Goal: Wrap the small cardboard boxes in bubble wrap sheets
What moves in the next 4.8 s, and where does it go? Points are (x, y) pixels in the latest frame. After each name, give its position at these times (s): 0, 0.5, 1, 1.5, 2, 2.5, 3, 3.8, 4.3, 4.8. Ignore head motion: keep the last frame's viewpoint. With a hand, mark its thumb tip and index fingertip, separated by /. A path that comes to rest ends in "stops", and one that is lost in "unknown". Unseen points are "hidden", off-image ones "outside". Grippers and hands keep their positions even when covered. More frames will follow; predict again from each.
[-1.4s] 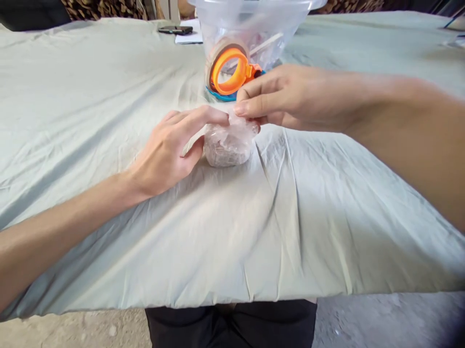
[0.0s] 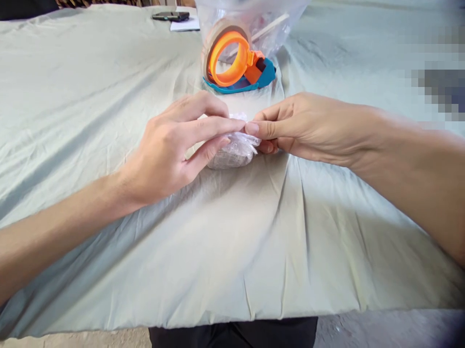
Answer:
clear bubble wrap sheet: (234, 145) (234, 144) (232, 146) (229, 141) (226, 138) (221, 135) (226, 143) (223, 139) (234, 143) (236, 145)
left hand: (224, 133)/(252, 134) (221, 137)/(247, 136) (219, 136)/(248, 135) (232, 164)/(242, 139) (225, 162)/(236, 133) (217, 150)/(227, 127) (214, 138)/(231, 115) (219, 154)/(230, 102) (237, 174)/(243, 106) (244, 179)/(249, 113)
right hand: (225, 128)/(259, 144) (237, 142)/(256, 154) (244, 146)/(250, 151) (230, 153)/(216, 115) (221, 149)/(213, 112) (225, 150)/(213, 113) (248, 125)/(215, 111) (249, 108)/(227, 132) (240, 119)/(240, 116) (240, 120)/(241, 98)

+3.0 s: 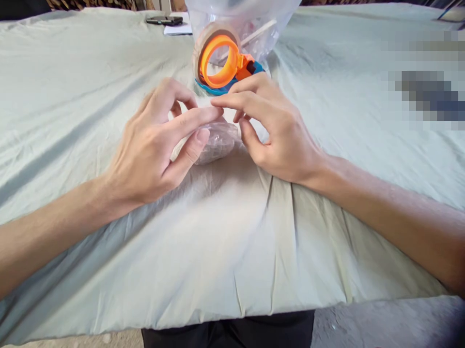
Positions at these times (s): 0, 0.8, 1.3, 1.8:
left hand: (203, 135)/(220, 113) (210, 152)/(218, 101) (227, 171)/(229, 104) (233, 176)/(235, 110)
right hand: (237, 123)/(205, 109) (234, 105)/(217, 130) (226, 116)/(228, 114) (227, 117)/(229, 97)

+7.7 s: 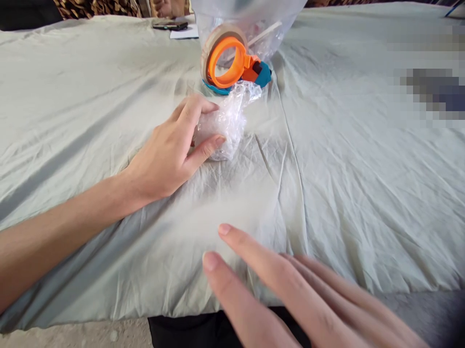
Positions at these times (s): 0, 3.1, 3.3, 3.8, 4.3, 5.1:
clear bubble wrap sheet: (226, 126) (210, 172) (208, 174) (219, 172) (227, 162) (224, 165)
small cardboard box with red label: hidden (219, 137) (218, 138) (228, 133) (267, 103) (300, 106)
right hand: (251, 288)/(207, 265) (249, 124)/(229, 110) (229, 145)/(217, 121) (234, 147)/(216, 107) (264, 124)/(250, 87) (228, 156)/(230, 159)

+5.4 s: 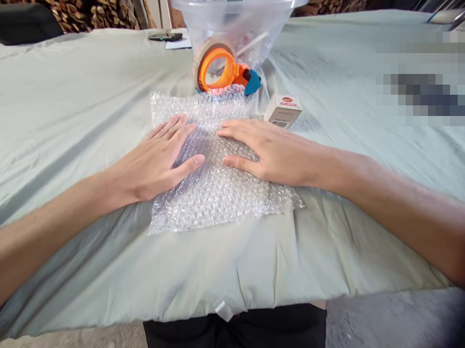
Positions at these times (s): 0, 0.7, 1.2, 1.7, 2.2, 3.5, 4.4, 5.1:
small cardboard box with red label: (283, 111) (283, 111) (277, 110) (274, 112) (262, 96) (210, 136) stops
left hand: (203, 157)/(194, 125) (207, 163)/(204, 135) (206, 164)/(205, 133) (207, 164)/(204, 135) (207, 163)/(203, 135) (209, 155)/(199, 124) (213, 162)/(209, 127) (213, 164)/(203, 131)
right hand: (220, 163)/(210, 140) (240, 125)/(227, 101) (254, 124)/(257, 91) (259, 128)/(255, 98) (239, 122)/(241, 64) (218, 151)/(206, 121) (219, 153)/(211, 125) (213, 174)/(208, 134)

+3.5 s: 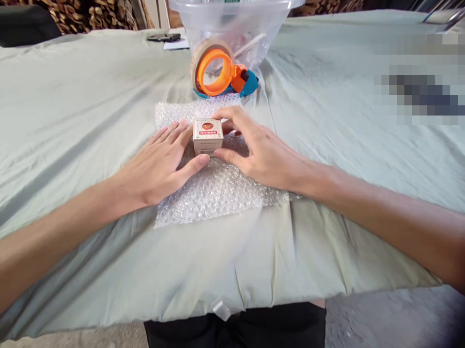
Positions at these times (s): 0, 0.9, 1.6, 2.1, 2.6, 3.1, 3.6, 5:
left hand: (207, 156)/(197, 125) (211, 163)/(207, 128) (211, 165)/(201, 132) (212, 167)/(197, 130) (200, 152)/(179, 127) (196, 142)/(189, 123) (200, 154)/(196, 129) (168, 140)/(180, 130)
right hand: (215, 152)/(204, 122) (217, 154)/(209, 126) (211, 175)/(206, 135) (206, 175)/(215, 132) (213, 164)/(230, 125) (230, 139)/(227, 119) (220, 153)/(205, 121) (215, 157)/(199, 121)

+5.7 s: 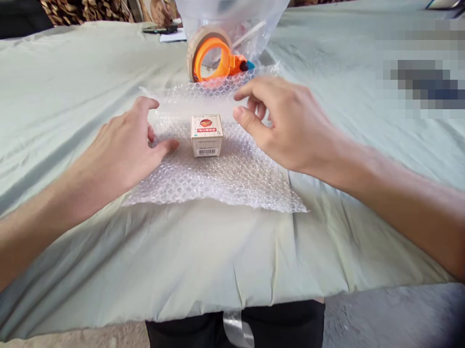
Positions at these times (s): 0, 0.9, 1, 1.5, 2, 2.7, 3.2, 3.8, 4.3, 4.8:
small cardboard box with red label: (206, 134) (206, 134) (206, 134) (206, 134) (206, 134) (206, 134) (204, 139) (206, 140) (205, 144) (205, 145)
left hand: (175, 138)/(161, 107) (187, 135)/(192, 114) (182, 133)/(190, 112) (178, 128)/(186, 109) (179, 129)/(189, 114) (194, 131)/(192, 109) (198, 128)/(190, 100) (201, 119)/(217, 114) (199, 133)/(177, 96) (216, 127)/(212, 107)
right hand: (229, 117)/(228, 106) (243, 112)/(257, 79) (247, 105)/(264, 75) (254, 111)/(271, 83) (228, 124)/(245, 129) (216, 113)/(211, 132) (206, 134)/(199, 145) (210, 120)/(205, 143) (214, 124)/(229, 106) (209, 121)/(227, 140)

